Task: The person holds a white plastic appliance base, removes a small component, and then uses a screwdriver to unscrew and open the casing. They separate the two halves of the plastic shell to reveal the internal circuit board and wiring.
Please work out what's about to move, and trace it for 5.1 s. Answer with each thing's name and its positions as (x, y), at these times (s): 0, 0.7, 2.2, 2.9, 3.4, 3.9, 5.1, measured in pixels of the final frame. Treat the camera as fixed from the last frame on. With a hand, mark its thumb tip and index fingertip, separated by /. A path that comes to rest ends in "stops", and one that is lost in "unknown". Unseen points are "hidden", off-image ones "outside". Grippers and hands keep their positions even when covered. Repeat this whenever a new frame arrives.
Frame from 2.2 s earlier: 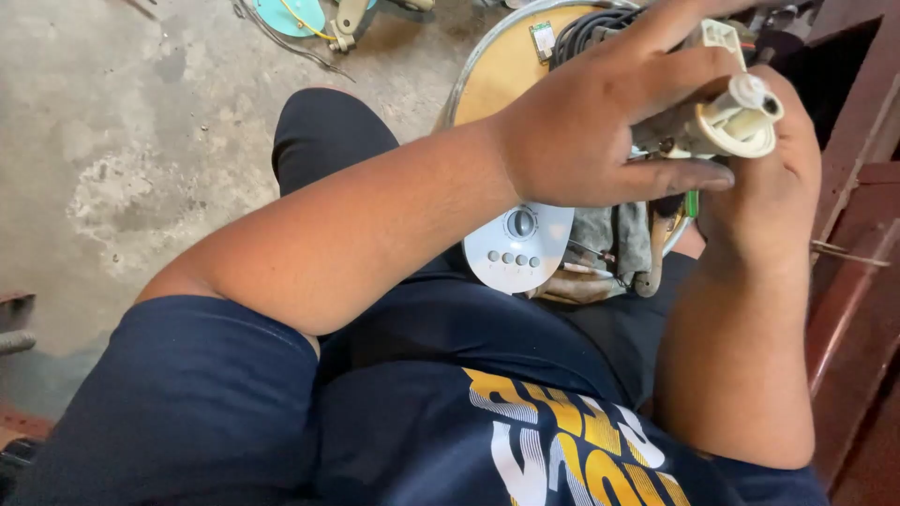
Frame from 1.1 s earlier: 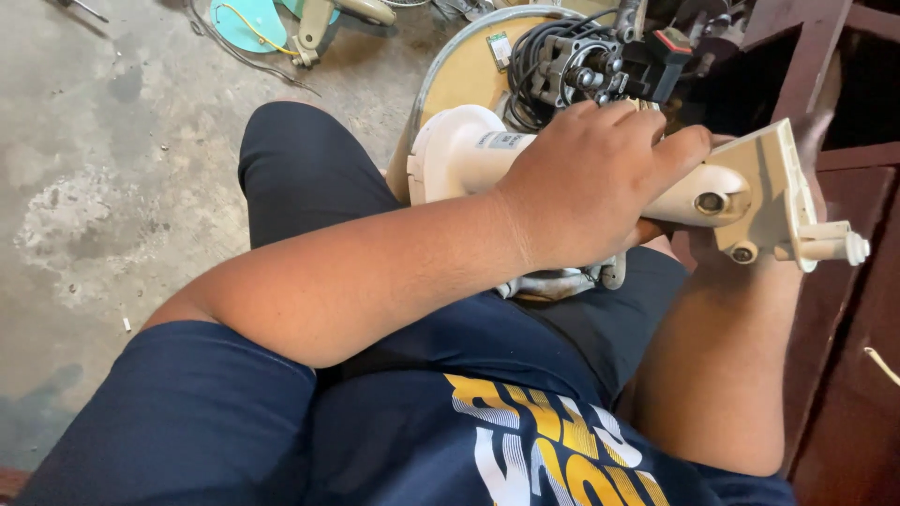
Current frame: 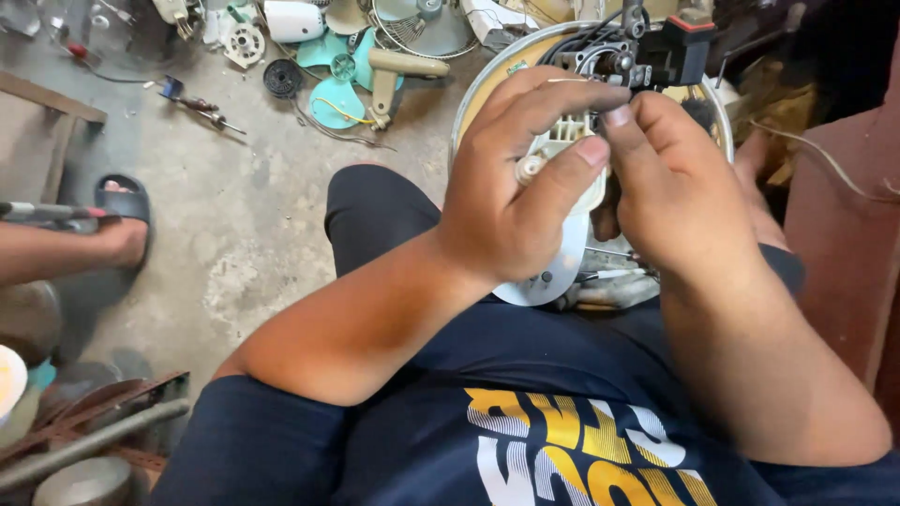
white plastic fan stand with base: (551, 225) (613, 178) (625, 185) (596, 222) (576, 217) (645, 210) (588, 243)
left hand: (592, 143)/(615, 94) (633, 101)/(630, 46) (647, 69)/(646, 66) (648, 127)/(627, 117) (687, 266)/(720, 95) (651, 252)/(659, 158) (663, 242)/(701, 140)
right hand: (612, 106)/(606, 146) (651, 118)/(620, 116) (666, 128)/(617, 112) (638, 182)/(653, 97) (662, 249)/(704, 192) outside (726, 251)/(773, 120)

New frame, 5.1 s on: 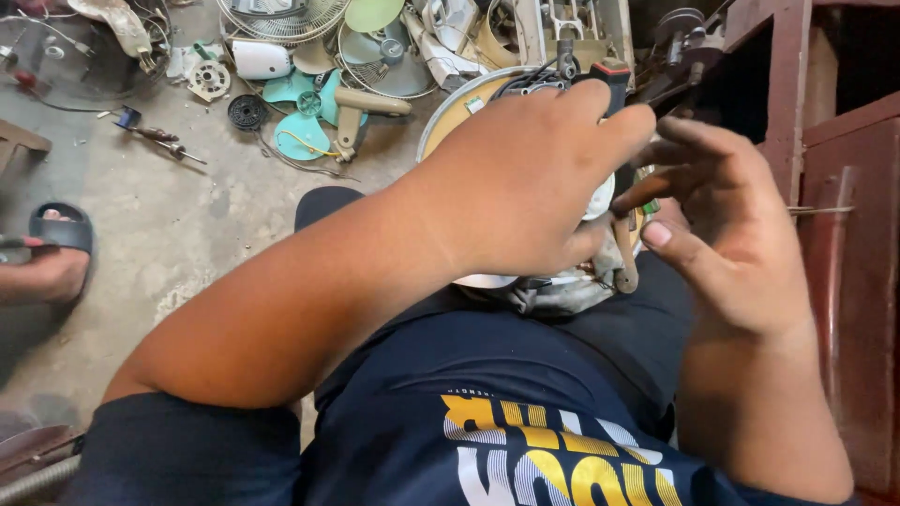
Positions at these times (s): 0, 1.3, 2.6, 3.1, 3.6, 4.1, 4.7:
white plastic fan stand with base: (541, 232) (503, 241) (548, 229) (534, 233) (526, 228) (532, 210) (476, 204)
left hand: (601, 228)/(621, 143) (593, 184)/(575, 154) (591, 286)/(647, 198) (570, 282)/(611, 202) (571, 276)/(611, 196) (568, 235)/(589, 149) (463, 67)/(438, 45)
right hand: (648, 232)/(671, 131) (556, 261)/(551, 228) (657, 257)/(724, 184) (662, 253)/(701, 179) (668, 244)/(703, 170) (806, 264)/(790, 153) (598, 286)/(623, 228)

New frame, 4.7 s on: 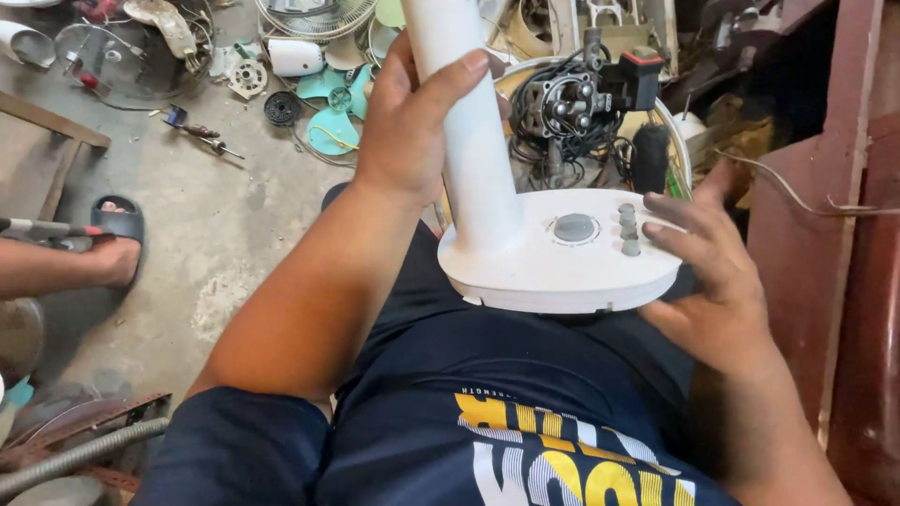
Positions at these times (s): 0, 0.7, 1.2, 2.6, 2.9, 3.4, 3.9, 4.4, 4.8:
white plastic fan stand with base: (492, 204) (608, 184) (500, 202) (499, 183) (500, 186) (504, 190) (509, 182) (517, 187) (513, 190)
left hand: (478, 63)/(455, 39) (459, 139)/(509, 125) (438, 231)/(443, 182) (503, 167)/(474, 125) (505, 172)/(485, 130) (509, 178)/(487, 131) (512, 201)/(506, 158) (514, 209)/(515, 159) (515, 210)/(512, 159)
right hand: (621, 290)/(649, 231) (743, 194)/(707, 170) (637, 310)/(663, 234) (549, 253)/(522, 240) (560, 257)/(536, 239) (560, 272)/(535, 234) (523, 239)/(548, 244) (530, 238)/(550, 257) (522, 258)/(543, 248)

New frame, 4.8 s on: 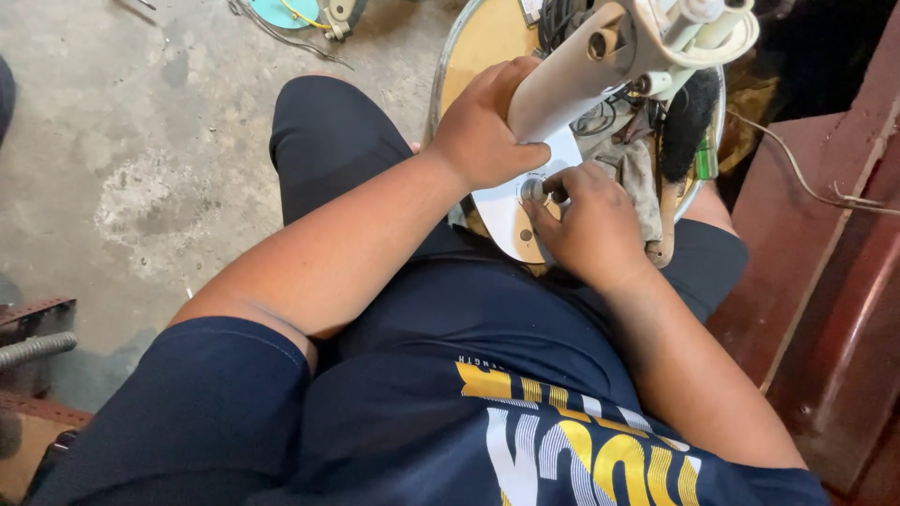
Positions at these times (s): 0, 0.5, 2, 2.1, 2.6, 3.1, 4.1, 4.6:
right hand: (528, 204)/(553, 195) (531, 199)/(543, 187) (533, 206)/(560, 193) (525, 195)/(563, 203) (516, 196)/(557, 220) (530, 208)/(534, 186) (510, 232)/(542, 162) (530, 203)/(543, 184)

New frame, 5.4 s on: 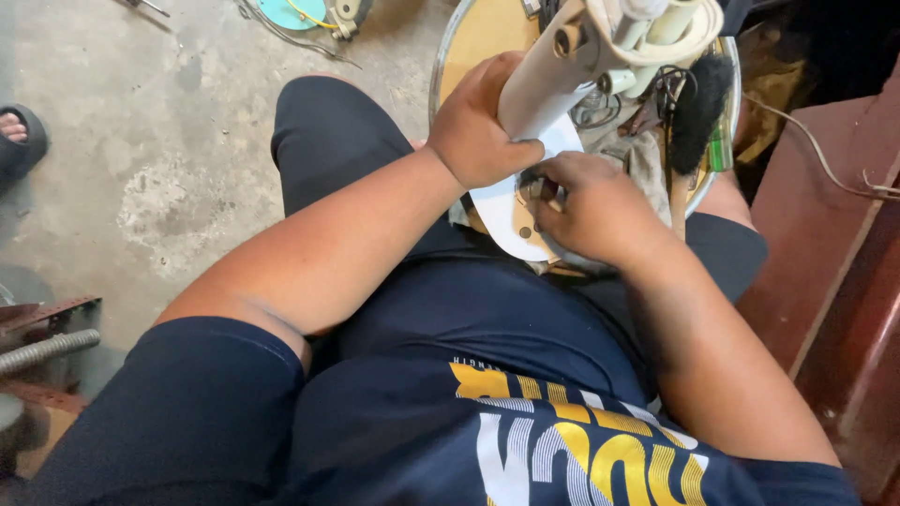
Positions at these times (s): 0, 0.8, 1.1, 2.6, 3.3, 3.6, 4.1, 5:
right hand: (538, 201)/(542, 190) (522, 232)/(545, 182) (518, 232)/(554, 165) (544, 193)/(527, 175) (522, 179)/(547, 180) (522, 194)/(552, 184) (517, 198)/(556, 187) (530, 190)/(544, 184)

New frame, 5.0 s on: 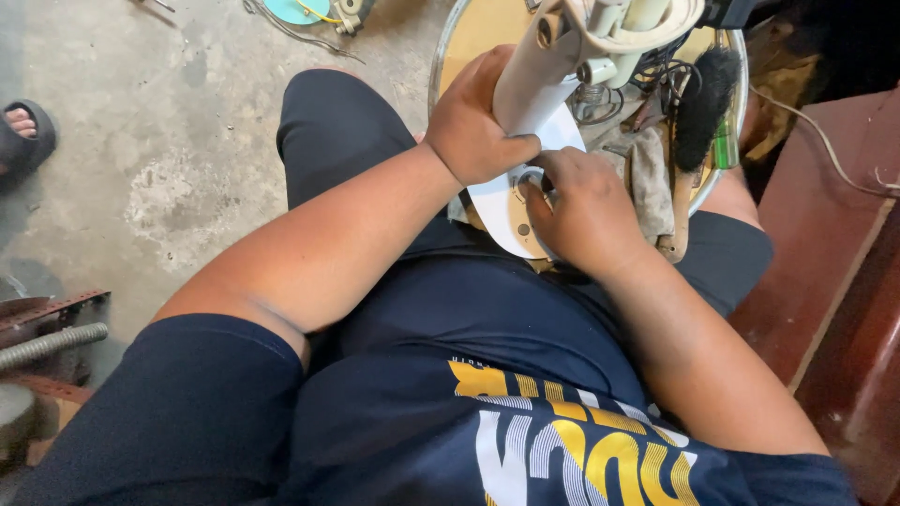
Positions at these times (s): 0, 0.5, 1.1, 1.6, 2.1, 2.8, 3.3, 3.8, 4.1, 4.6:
right hand: (530, 186)/(543, 180) (534, 191)/(539, 187) (537, 172)/(556, 196) (526, 189)/(550, 194) (534, 195)/(527, 179) (524, 189)/(560, 187) (526, 182)/(558, 193) (531, 184)/(561, 185) (532, 207)/(548, 189) (539, 194)/(540, 168)

